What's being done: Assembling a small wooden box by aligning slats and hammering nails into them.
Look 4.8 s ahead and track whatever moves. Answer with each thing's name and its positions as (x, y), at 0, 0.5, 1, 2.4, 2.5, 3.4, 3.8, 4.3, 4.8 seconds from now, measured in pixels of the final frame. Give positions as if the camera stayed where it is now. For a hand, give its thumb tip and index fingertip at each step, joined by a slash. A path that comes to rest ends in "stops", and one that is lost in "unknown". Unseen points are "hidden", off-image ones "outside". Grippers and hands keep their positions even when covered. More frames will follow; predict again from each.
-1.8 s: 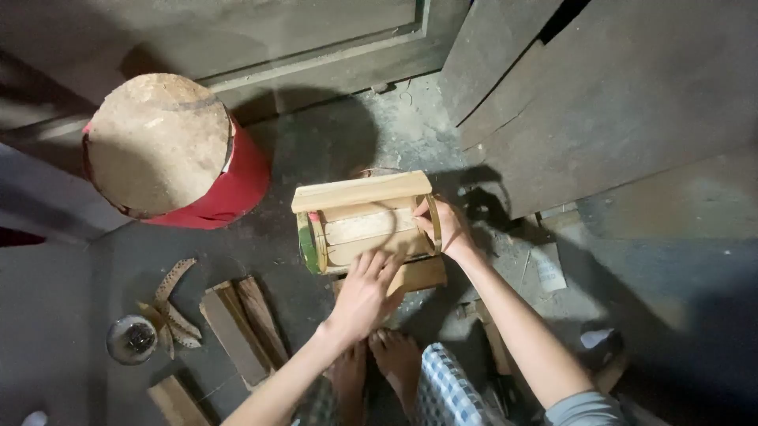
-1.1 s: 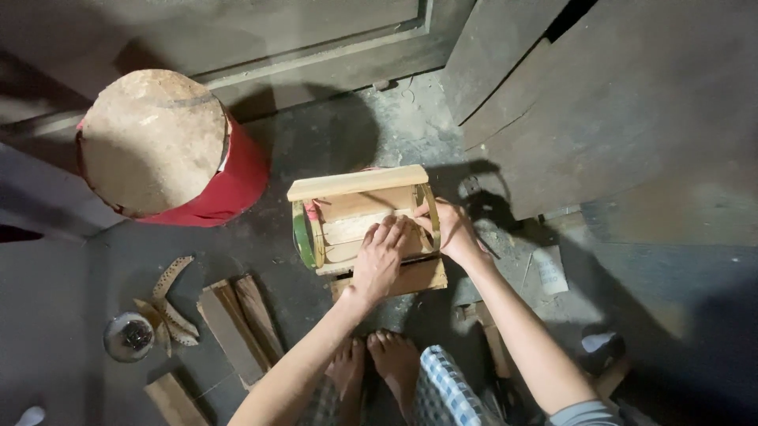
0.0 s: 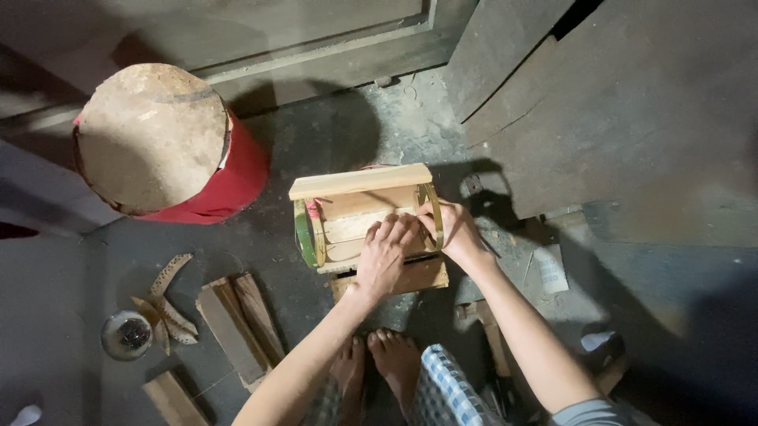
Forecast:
claw hammer: (493, 331) (493, 331) (493, 331) (504, 324) (516, 275) (472, 237) (466, 234) (465, 233) (469, 228)
right hand: (422, 217)/(420, 218) (422, 216)/(419, 217) (422, 216)/(420, 214) (500, 344)/(501, 336) (509, 307)/(512, 286) (466, 255)/(459, 238) (466, 251)/(458, 232) stops

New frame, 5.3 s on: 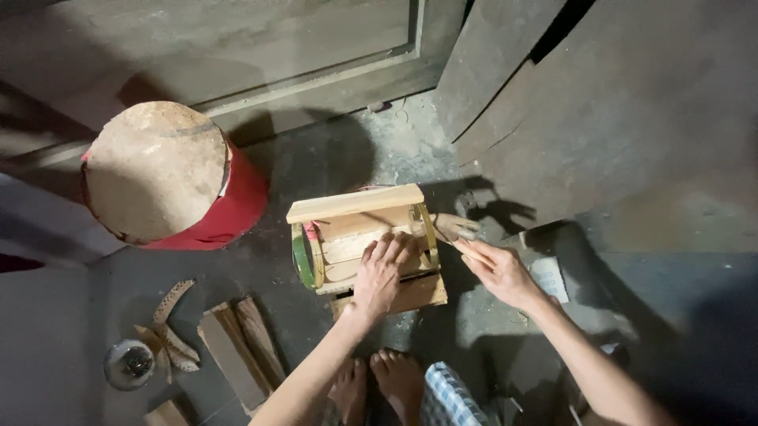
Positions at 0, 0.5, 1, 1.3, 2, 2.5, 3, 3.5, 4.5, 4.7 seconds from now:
wooden slat box with hoops: (360, 237) (360, 238) (360, 238) (365, 237) (367, 240) (373, 236) stops
claw hammer: (458, 241) (456, 244) (481, 247) (509, 327) (477, 329) stops
left hand: (392, 268)/(413, 243) (396, 275)/(411, 243) (389, 271)/(411, 242) (396, 271)/(409, 238) (419, 303)/(412, 244) (419, 298)/(411, 241) (391, 362)/(385, 344) (309, 235)/(311, 228) (310, 225)/(316, 230) (310, 228)/(315, 232)
right hand: (462, 261)/(458, 249) (463, 262)/(456, 249) (482, 269)/(483, 249) (512, 345)/(514, 320) (436, 233)/(434, 216) (419, 228)/(423, 214) (421, 226)/(425, 212) (421, 221)/(426, 211) stops

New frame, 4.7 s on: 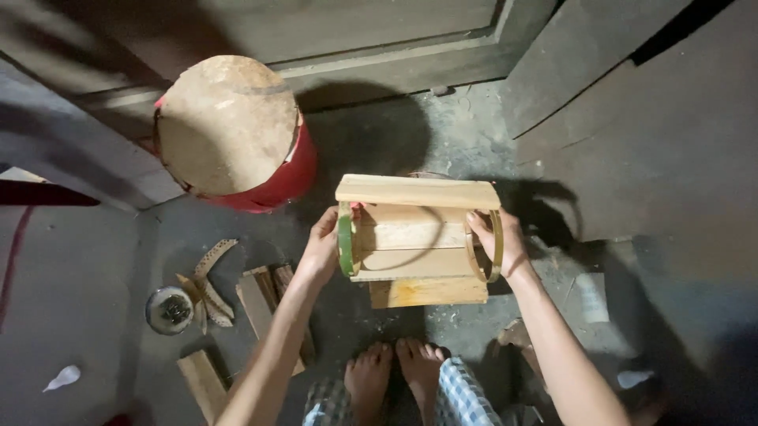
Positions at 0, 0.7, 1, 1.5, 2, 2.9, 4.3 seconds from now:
wooden slat box with hoops: hidden hidden (425, 250) (422, 244) (431, 246) (494, 249) (485, 302)
left hand: (352, 212)/(356, 216) (360, 233)/(362, 206) (366, 237)/(363, 207) (368, 247)/(363, 239) (367, 244)/(362, 232) (363, 251)/(362, 242) (361, 247)/(364, 248)
right hand: (466, 216)/(473, 212) (476, 212)/(481, 210) (479, 215)/(481, 212) (465, 220)/(472, 216) (466, 223)/(474, 216) (470, 241)/(475, 233) (469, 240)/(474, 231)

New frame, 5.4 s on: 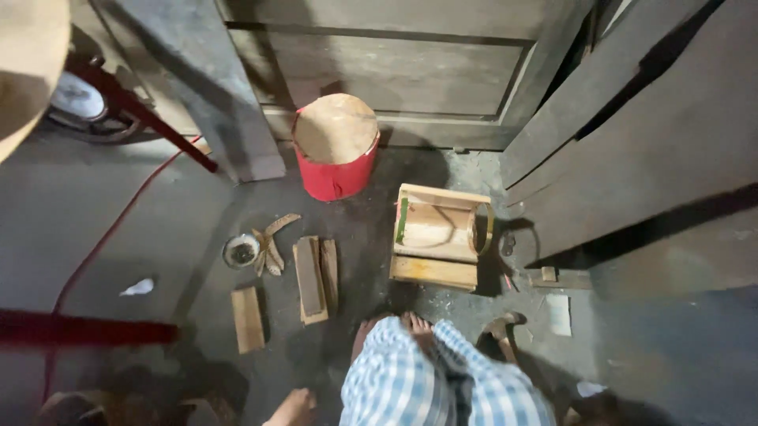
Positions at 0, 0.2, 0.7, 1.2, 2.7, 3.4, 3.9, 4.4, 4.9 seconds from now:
wooden slat box with hoops: (441, 224) (441, 224) (441, 224) (441, 224) (420, 217) (421, 222) (414, 222) (420, 221) (423, 220)
left hand: (316, 409)/(316, 405) (292, 397)/(292, 392) (309, 206)/(311, 192) (344, 172)/(335, 168) (357, 195)/(357, 202) (360, 195)/(365, 206) (358, 196)/(360, 204) stops
right hand: (511, 301)/(507, 292) (523, 297)/(519, 288) (544, 198)/(534, 188) (466, 183)/(475, 177) (452, 190)/(456, 190) (457, 193)/(452, 202) stops

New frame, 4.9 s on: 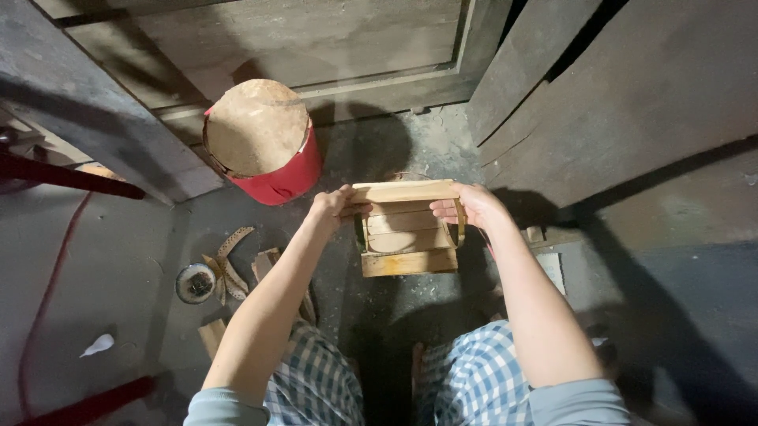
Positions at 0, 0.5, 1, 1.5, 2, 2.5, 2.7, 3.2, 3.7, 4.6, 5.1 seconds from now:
grey-brown wooden slat: (262, 264) (262, 264) (262, 264) (262, 264) (262, 264) (262, 264) (262, 264) (262, 264) (262, 264) (262, 264) (255, 314)
left hand: (353, 189)/(351, 195) (353, 189)/(353, 197) (360, 184)/(352, 195) (359, 185)/(345, 195) (357, 184)/(345, 194) (351, 183)/(352, 194) (355, 182)/(356, 190) (351, 179)/(354, 187) (353, 208)/(348, 206) (279, 350)/(276, 342) (298, 326)/(272, 328)
right hand: (453, 183)/(444, 191) (454, 179)/(444, 190) (454, 174)/(445, 187) (450, 180)/(441, 188) (451, 178)/(440, 189) (450, 176)/(445, 187) (451, 177)/(447, 184) (449, 179)/(451, 182) (456, 178)/(456, 184) (435, 228)/(421, 210) (425, 236)/(420, 220)

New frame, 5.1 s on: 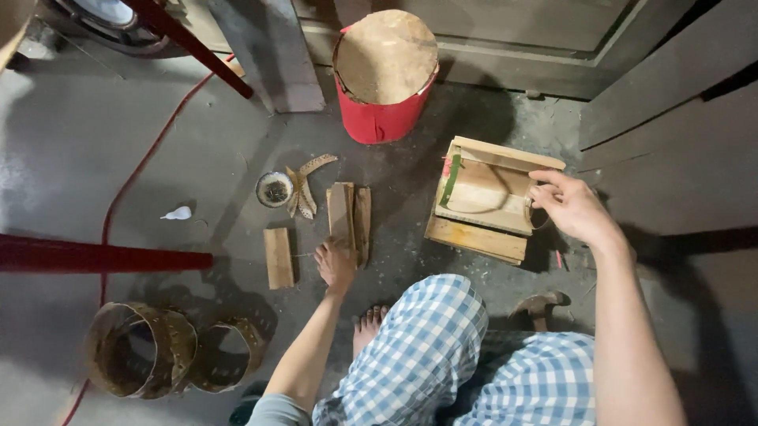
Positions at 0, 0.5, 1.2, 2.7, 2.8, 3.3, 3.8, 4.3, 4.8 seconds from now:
grey-brown wooden slat: (340, 219) (300, 240) (298, 249) stops
light wooden slat: (361, 253) (361, 253) (344, 220) (314, 235) stops
tan wooden slat: hidden (347, 186) (347, 186) (333, 222) (335, 220) (332, 229) (332, 225) (341, 230) (336, 234)
left hand: (353, 251)/(330, 244) (314, 264)/(296, 262) (347, 255)/(323, 240) (342, 244)/(324, 238) (341, 241)/(329, 238) (338, 245)/(329, 243) (341, 248)/(322, 238) (369, 270)/(365, 242) (365, 283)/(365, 255)
right hand: (537, 194)/(533, 179) (547, 194)/(543, 179) (548, 194)/(544, 181) (574, 176)/(567, 159) (576, 176)/(569, 161) (583, 180)/(575, 165) (583, 182)/(574, 168) (583, 184)/(574, 169) (586, 195)/(578, 178)

